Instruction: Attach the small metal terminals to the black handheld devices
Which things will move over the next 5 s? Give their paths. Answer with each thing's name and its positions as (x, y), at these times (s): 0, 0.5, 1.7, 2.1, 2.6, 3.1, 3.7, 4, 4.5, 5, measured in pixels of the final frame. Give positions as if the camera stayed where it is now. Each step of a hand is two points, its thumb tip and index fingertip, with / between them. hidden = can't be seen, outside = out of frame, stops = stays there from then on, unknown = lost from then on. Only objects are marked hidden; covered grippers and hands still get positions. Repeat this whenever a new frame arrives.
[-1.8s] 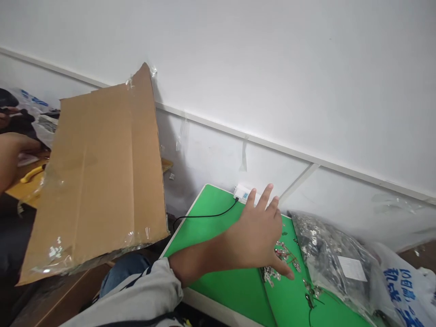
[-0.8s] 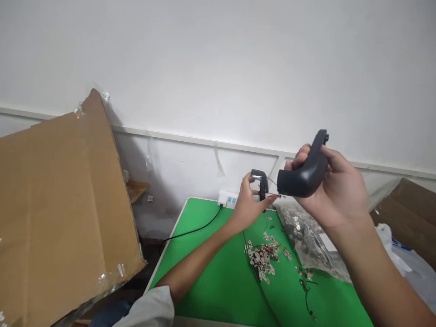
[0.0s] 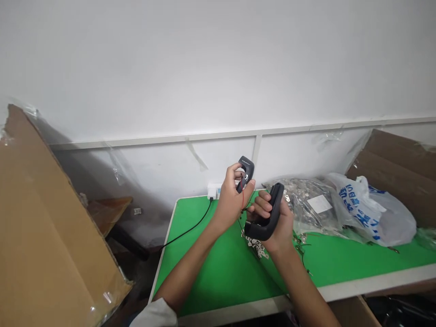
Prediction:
black plastic handheld device: (245, 173) (266, 193) (250, 191) (288, 198) (312, 182) (311, 186) (308, 189) stops
black plastic handheld device: (270, 216) (310, 249) (318, 272) (326, 282) (339, 297) (353, 315) (268, 197) (264, 201) (241, 195) (242, 196)
left hand: (254, 180)/(244, 165) (272, 209)/(263, 183) (246, 198)/(251, 186) (283, 210)/(293, 196) (308, 192)/(321, 185) (297, 196)/(311, 187) (255, 206)/(251, 194) (270, 213)/(259, 193) (236, 203)/(235, 190) (237, 204)/(236, 190)
right hand: (277, 194)/(272, 201) (326, 225)/(316, 231) (327, 253)/(321, 255) unknown

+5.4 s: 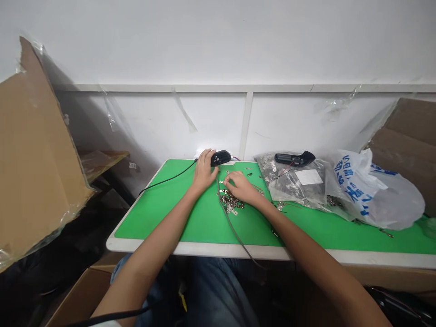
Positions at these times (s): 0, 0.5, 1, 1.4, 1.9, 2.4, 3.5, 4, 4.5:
black plastic handheld device: (221, 158) (222, 158) (227, 162) (230, 165) (218, 161) (222, 171) (225, 174) (227, 173) (222, 173)
small metal terminal with red wire: (223, 183) (227, 167) (225, 166) (229, 166) (230, 164) (226, 168) (228, 173) (229, 171) (226, 173)
left hand: (215, 166)/(215, 151) (215, 166)/(218, 150) (227, 171)/(221, 159) (232, 171)/(231, 164) (224, 159)/(222, 160) (222, 160)/(233, 164) (225, 161)/(234, 175) (226, 161)/(236, 168) (224, 168)/(230, 170)
right hand: (223, 181)/(224, 185) (231, 169)/(230, 172) (226, 168)/(227, 172) (231, 170)/(230, 171) (236, 167)/(233, 167) (234, 171)/(231, 172) (232, 173)/(228, 175) (233, 168)/(233, 163) (230, 178)/(228, 176)

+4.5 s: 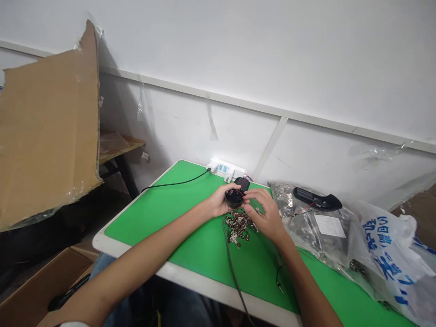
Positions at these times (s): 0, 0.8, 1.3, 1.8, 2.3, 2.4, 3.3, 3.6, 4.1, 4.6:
black plastic handheld device: (236, 193) (240, 198) (242, 201) stops
left hand: (239, 187)/(245, 191) (247, 193)/(248, 196) (251, 197)/(250, 197) (247, 194)/(249, 197) (245, 194)/(245, 195) (246, 194)/(244, 195) (247, 197)/(243, 198) (247, 199)/(242, 197) (246, 196)/(244, 200) (247, 196)/(241, 196)
right hand: (246, 204)/(244, 201) (248, 213)/(242, 205) (244, 215)/(242, 208) (256, 204)/(245, 203) (250, 197)/(249, 197) stops

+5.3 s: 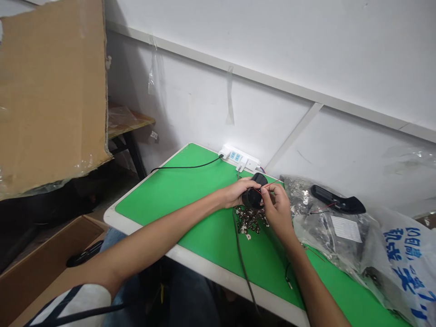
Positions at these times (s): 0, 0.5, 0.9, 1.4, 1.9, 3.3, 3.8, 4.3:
black plastic handheld device: (254, 192) (254, 192) (254, 193) (251, 189) (254, 192) (252, 188) (248, 185) (247, 175)
small metal terminal with red wire: (260, 190) (260, 190) (260, 190) (259, 191) (260, 189) (257, 183) (250, 185) (249, 186)
left hand: (262, 187)/(258, 185) (263, 187)/(261, 185) (261, 191)/(260, 186) (258, 184)/(260, 189) (262, 188)/(262, 194) (256, 179)/(260, 184) (258, 176)/(256, 181) (257, 174)/(250, 163)
right hand: (265, 188)/(262, 191) (263, 190)/(263, 195) (260, 191)/(260, 196) (267, 194)/(264, 189) (262, 189)/(261, 191) (264, 189)/(258, 184) (261, 196)/(251, 182) (269, 188)/(266, 174)

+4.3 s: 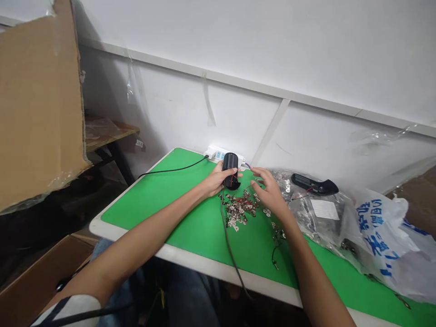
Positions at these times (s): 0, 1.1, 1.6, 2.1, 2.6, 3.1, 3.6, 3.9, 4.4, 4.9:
black plastic handheld device: (230, 172) (219, 177) (218, 174) (219, 177) (222, 179) (224, 182) (223, 181) (223, 181) (222, 181) (222, 191)
small metal terminal with red wire: (233, 182) (221, 182) hidden hidden hidden hidden hidden hidden hidden hidden
small metal terminal with red wire: hidden hidden hidden hidden hidden hidden (245, 195) (244, 196) (242, 192) (249, 182)
left hand: (238, 169)/(232, 161) (232, 170)/(228, 168) (227, 160)/(234, 165) (232, 161)/(241, 169) (235, 163)/(243, 171) (237, 164)/(242, 171) (235, 163)/(246, 176) (235, 164)/(244, 179) (236, 165)/(245, 179) (240, 178)/(235, 172)
right hand: (251, 181)/(248, 169) (241, 209)/(238, 204) (237, 204)/(237, 205) (244, 198)/(240, 196) (248, 195)/(243, 196) (245, 207)/(243, 207) (249, 206)/(246, 206) (249, 201)/(247, 200) (247, 198)/(243, 192) (249, 178)/(251, 177)

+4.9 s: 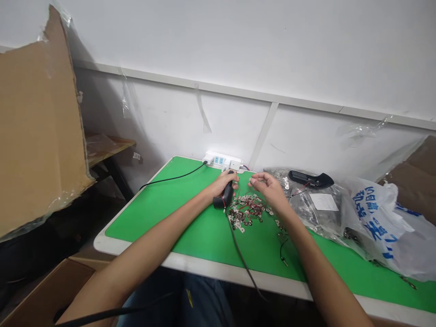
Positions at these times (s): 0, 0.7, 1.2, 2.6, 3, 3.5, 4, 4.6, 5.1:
black plastic handheld device: (225, 194) (226, 199) (226, 199) (226, 199) (225, 199) (225, 198) (226, 199) (227, 199) (228, 203)
left hand: (242, 180)/(236, 175) (248, 182)/(245, 180) (248, 182)/(245, 180) (249, 182)/(248, 178) (249, 181)/(248, 180) (245, 174)/(243, 176) (248, 177)/(244, 178) (248, 176)/(245, 177) (251, 180)/(249, 183)

